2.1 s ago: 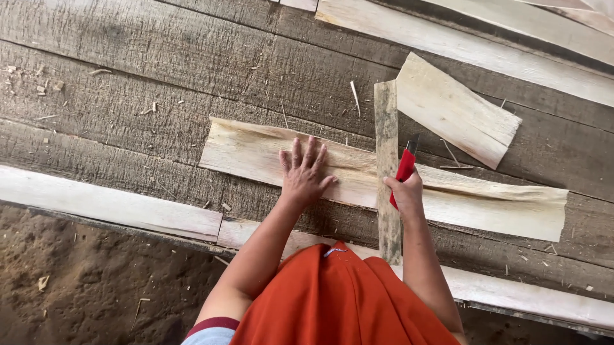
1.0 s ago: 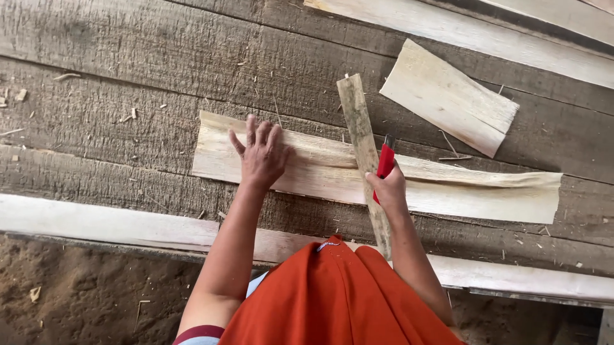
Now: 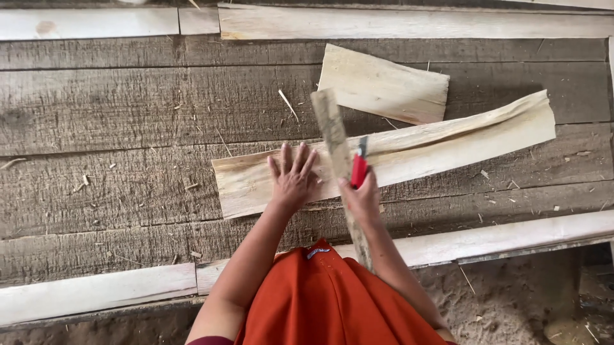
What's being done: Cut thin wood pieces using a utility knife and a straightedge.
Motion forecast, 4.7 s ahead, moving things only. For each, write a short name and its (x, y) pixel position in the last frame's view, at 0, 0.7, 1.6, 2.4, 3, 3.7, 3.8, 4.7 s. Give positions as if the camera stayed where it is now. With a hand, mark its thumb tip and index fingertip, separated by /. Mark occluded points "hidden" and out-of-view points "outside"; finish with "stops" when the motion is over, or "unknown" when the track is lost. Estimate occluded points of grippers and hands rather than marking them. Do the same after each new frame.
red utility knife: (359, 169) (314, 182) (306, 195) (319, 192) (339, 172) (331, 170) (331, 170) (312, 159)
wooden straightedge slat: (342, 177) (311, 163) (300, 172) stops
left hand: (319, 181)/(315, 150) (304, 178)/(304, 144) (298, 189)/(295, 156) (303, 189)/(300, 156) (304, 193)/(300, 157) (303, 191)/(300, 157) (303, 191)/(300, 157) (306, 197)/(300, 157)
right hand: (335, 182)/(356, 171) (309, 197)/(320, 173) (304, 209)/(308, 193) (310, 211)/(321, 198) (330, 177)/(334, 177) (330, 163)/(330, 166) (321, 167)/(327, 166) (308, 167)/(315, 165)

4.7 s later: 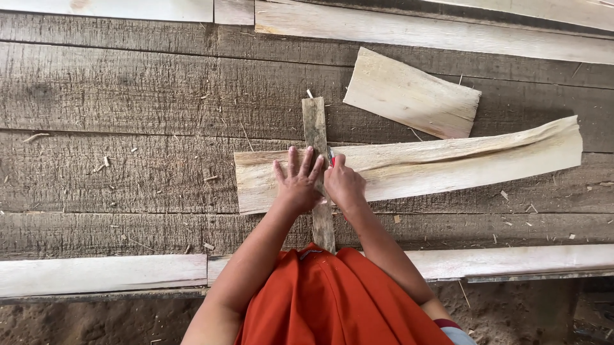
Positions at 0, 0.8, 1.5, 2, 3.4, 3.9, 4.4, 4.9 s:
red utility knife: (333, 163) (335, 180) (341, 218) (348, 181) (337, 207) (346, 225) (336, 164) (341, 200)
right hand: (328, 170)/(336, 169) (329, 193)/(334, 187) (338, 233)/(344, 219) (338, 186)/(345, 182) (339, 221)/(341, 214) (342, 233)/(349, 223) (329, 168)/(337, 164) (330, 191)/(336, 186)

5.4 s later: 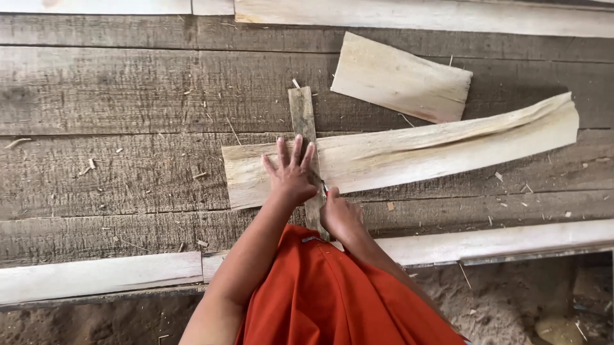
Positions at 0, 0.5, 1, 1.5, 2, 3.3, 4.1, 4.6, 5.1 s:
red utility knife: (326, 194) (330, 211) (359, 217) (390, 249) (390, 249) hidden (325, 182) (314, 203) (320, 200)
wooden straightedge slat: (310, 164) (310, 163) (312, 168) (317, 167) (358, 153) stops
long creased veneer strip: (405, 155) (405, 156) (411, 163) (410, 172) (409, 163) (404, 163) (398, 157) stops
left hand: (311, 190)/(311, 146) (311, 191)/(313, 145) (317, 196)/(313, 149) (249, 174)/(231, 149) (242, 174)/(225, 163) (314, 166)/(305, 141) (309, 165)/(310, 143) stops
right hand: (328, 209)/(332, 200) (330, 225)/(334, 220) (350, 211)/(359, 202) (320, 199)/(332, 174) (333, 184)/(325, 157) (353, 205)/(352, 201) (316, 156)/(325, 154) (314, 171)/(319, 165) (319, 165)/(325, 159)

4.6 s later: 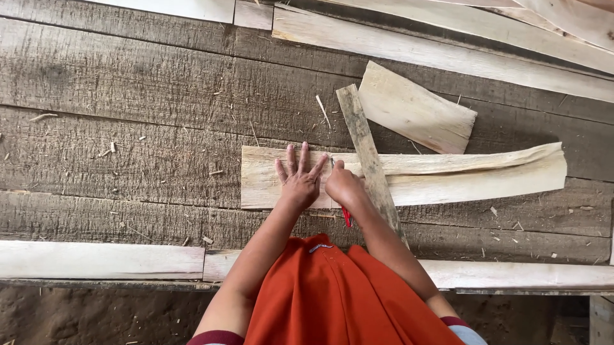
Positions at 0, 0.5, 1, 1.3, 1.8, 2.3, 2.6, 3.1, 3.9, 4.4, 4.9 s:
red utility knife: (342, 206) (344, 205) (341, 198) (345, 214) (347, 195) (348, 180) (346, 175) (344, 165) (340, 159) (361, 190) (375, 202)
long creased veneer strip: (406, 179) (406, 179) (404, 178) (405, 178) (407, 176) (407, 181) (406, 180) (407, 180) (408, 179) (451, 178) (451, 178)
short rectangular veneer piece: hidden hidden hidden hidden hidden hidden hidden hidden hidden (288, 185) (320, 144)
left hand: (320, 175)/(326, 157) (320, 177)/(325, 158) (320, 176)/(325, 157) (321, 176)/(325, 157) (313, 171)/(314, 148) (317, 160)/(309, 159) (320, 164)/(314, 156) (323, 162)/(321, 161) (320, 164)/(321, 163) (317, 154)/(317, 151) (292, 182)/(314, 166)
right hand: (331, 181)/(334, 176) (334, 177)/(339, 172) (330, 173)/(336, 167) (329, 184)/(334, 178) (334, 190)/(340, 187) (333, 175)/(339, 174) (330, 177)/(336, 174) (329, 176)/(333, 173) (331, 176)/(330, 171) (333, 167)/(335, 168) (349, 170)/(362, 158)

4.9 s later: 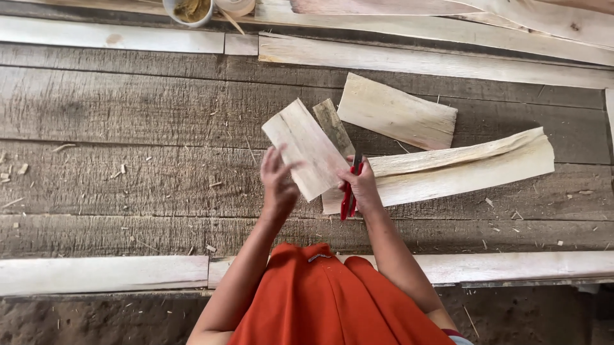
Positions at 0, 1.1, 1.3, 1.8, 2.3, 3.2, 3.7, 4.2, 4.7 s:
red utility knife: (351, 187) (316, 200) (312, 202) (316, 198) (337, 216) (390, 206) (420, 201) (410, 191) (384, 175)
wooden straightedge slat: (338, 136) (338, 136) (338, 136) (338, 136) (338, 136) (355, 175) (427, 153) (409, 135) (364, 143)
long creased veneer strip: (443, 172) (443, 172) (443, 172) (443, 172) (443, 172) (441, 173) (443, 174) (374, 112) (233, 203)
short rectangular veneer piece: (307, 149) (295, 181) (295, 183) (297, 182) (295, 185) (409, 119) stops
left hand: (283, 185)/(302, 168) (294, 197)/(287, 175) (293, 196)/(290, 176) (282, 196)/(285, 173) (280, 197)/(276, 183) (341, 189)/(343, 183) (364, 178)/(365, 162) (348, 193)/(346, 195) (352, 223)/(349, 226)
right hand: (336, 171)/(348, 159) (316, 207)/(316, 197) (304, 217)/(303, 188) (307, 214)/(311, 192) (323, 206)/(330, 204) (360, 200)/(374, 189) (414, 181)/(421, 180) (397, 182)/(405, 179) (380, 179)/(386, 174)

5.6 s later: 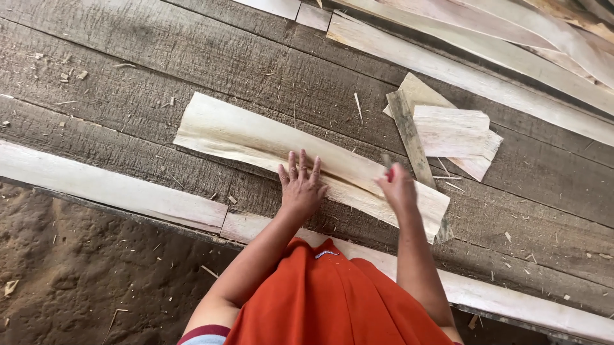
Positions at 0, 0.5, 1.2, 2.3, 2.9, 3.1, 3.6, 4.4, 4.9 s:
red utility knife: (389, 172) (363, 171) (372, 175) (443, 177) (427, 171) (419, 168) (416, 173) (349, 162) (220, 155)
long creased veneer strip: (311, 165) (310, 160) (316, 166) (373, 166) (372, 167) (371, 169) (370, 170) (375, 169) (375, 169)
left hand: (328, 188)/(318, 160) (325, 194)/(319, 161) (324, 188)/(310, 154) (351, 204)/(358, 173) (344, 185)/(354, 170) (346, 188)/(354, 176) (351, 192)/(352, 176) (299, 189)/(308, 176) (214, 163)/(217, 152)
right hand: (375, 184)/(384, 180) (351, 183)/(361, 178) (361, 182)/(369, 175) (439, 185)/(440, 175) (425, 177)/(426, 169) (415, 175)/(416, 165) (415, 179)/(415, 167) (346, 167)/(349, 162) (210, 156)/(218, 152)

